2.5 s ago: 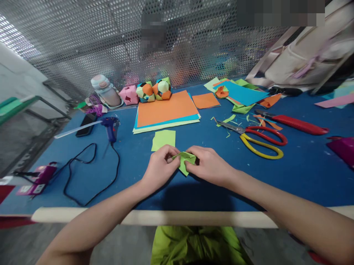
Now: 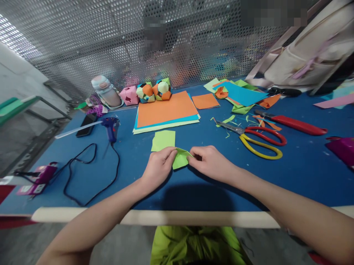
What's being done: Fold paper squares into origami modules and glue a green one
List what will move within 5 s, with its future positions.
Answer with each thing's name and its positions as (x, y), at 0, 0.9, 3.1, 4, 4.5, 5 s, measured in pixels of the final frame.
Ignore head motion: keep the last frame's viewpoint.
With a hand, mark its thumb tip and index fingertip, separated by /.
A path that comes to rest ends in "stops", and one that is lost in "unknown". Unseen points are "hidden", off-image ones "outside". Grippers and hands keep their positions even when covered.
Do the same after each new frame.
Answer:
folded green paper module: (181, 158) (179, 159) (149, 136) stops
green paper square: (164, 141) (164, 141) (157, 146) (178, 161) (182, 151) (186, 150)
left hand: (177, 151)/(181, 154) (179, 155)/(181, 155) (141, 125)/(140, 135) (175, 158)/(176, 151) (169, 140)/(171, 146) (190, 165)/(192, 160)
right hand: (190, 157)/(196, 165) (187, 156)/(192, 166) (167, 150)/(165, 145) (191, 155)/(190, 153) (197, 150)/(202, 156) (200, 151)/(200, 154)

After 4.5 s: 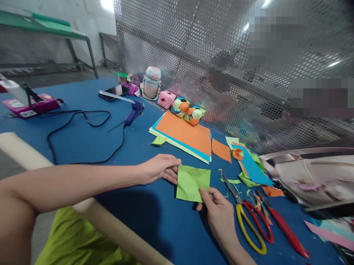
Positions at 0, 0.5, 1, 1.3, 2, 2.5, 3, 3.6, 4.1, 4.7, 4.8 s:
green paper square: (193, 183) (197, 186) (198, 181) (198, 189) (198, 194) (193, 191) (184, 196) (175, 194) (193, 193) (188, 195) (188, 195)
left hand: (185, 163)/(181, 168) (189, 200)/(191, 196) (185, 191)/(188, 182) (196, 190)/(193, 189) (194, 183)/(193, 187) (182, 174)/(183, 178) (176, 177)/(176, 180) (175, 173)/(176, 179) (175, 179)/(173, 182) stops
right hand: (200, 189)/(198, 197) (202, 193)/(198, 194) (204, 195)/(212, 179) (200, 203)/(203, 184) (202, 195)/(201, 196) (199, 192)/(197, 195) (189, 195)/(192, 177) (184, 210)/(172, 198) (203, 193)/(202, 179) (200, 201)/(189, 195) (200, 202)/(189, 195)

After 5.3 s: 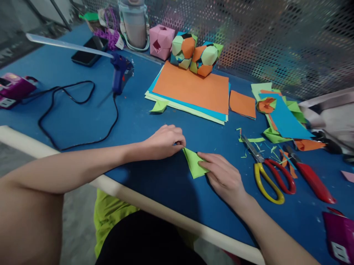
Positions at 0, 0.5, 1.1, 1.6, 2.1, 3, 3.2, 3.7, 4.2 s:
left hand: (181, 145)/(181, 150) (180, 145)/(181, 150) (181, 145)/(181, 150) (181, 175)/(186, 177) (181, 174)/(186, 176) (180, 175)/(187, 177) (179, 176)/(186, 177) (180, 178)/(187, 177) (182, 184)/(192, 179)
right hand: (208, 167)/(197, 165) (210, 167)/(197, 163) (204, 171)/(197, 170) (203, 169)/(197, 169) (203, 173)/(194, 172) stops

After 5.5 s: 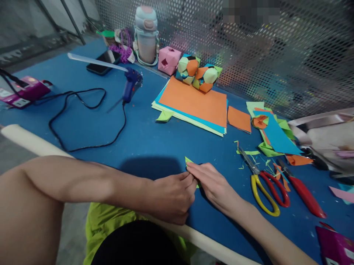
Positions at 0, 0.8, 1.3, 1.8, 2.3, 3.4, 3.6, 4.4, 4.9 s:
green paper square: (192, 169) (192, 170) (198, 173) (198, 173) (195, 178) (192, 173) (190, 170) (199, 165) (204, 165)
left hand: (190, 211)/(191, 193) (188, 209)/(193, 191) (189, 210)/(193, 195) (190, 213)/(185, 198) (188, 211)/(185, 193) (185, 166)/(195, 165) (180, 172)/(184, 171) (195, 169)/(200, 146) (199, 170)/(194, 135)
right hand: (199, 177)/(185, 167) (205, 183)/(193, 166) (222, 200)/(212, 179) (220, 197)/(207, 178) (193, 201)/(183, 164) (195, 192)/(195, 166) (194, 203)/(191, 175) (209, 167)/(202, 166) (208, 172)/(213, 180)

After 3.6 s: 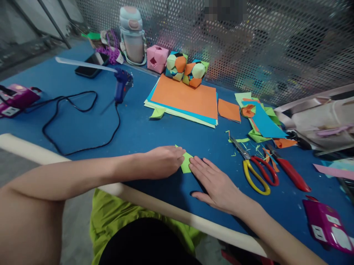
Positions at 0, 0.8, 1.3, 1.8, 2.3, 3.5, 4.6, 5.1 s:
green paper square: (186, 162) (193, 156) (198, 155) (200, 161) (199, 159) (192, 165) stops
left hand: (177, 165)/(181, 164) (190, 160)/(193, 138) (194, 161)/(186, 129) (176, 152)/(191, 136) (182, 155)/(191, 145) (178, 153)/(179, 158) (177, 154)/(179, 158) (184, 163)/(182, 166)
right hand: (192, 192)/(188, 167) (203, 157)/(197, 157) (202, 161)/(207, 168) (206, 157)/(206, 158) (204, 156)/(206, 155) (205, 165)/(199, 166) (204, 170)/(196, 170) (203, 170)/(196, 169)

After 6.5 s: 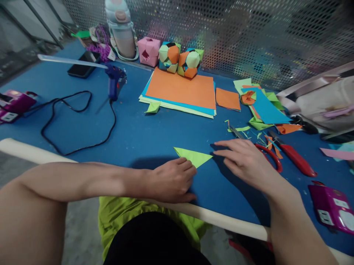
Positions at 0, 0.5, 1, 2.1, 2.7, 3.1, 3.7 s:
green paper square: (194, 157) (188, 158) (182, 155) (192, 156) stops
left hand: (196, 199)/(187, 181) (198, 203)/(191, 180) (196, 204)/(188, 184) (197, 202)/(192, 181) (196, 182)/(195, 159) (195, 184)/(192, 157) (178, 148)/(177, 143)
right hand: (221, 156)/(211, 156) (194, 160)/(180, 153) (193, 191)/(175, 154) (201, 178)/(197, 148) (200, 177)/(192, 165) (193, 172)/(190, 152) (214, 162)/(214, 151)

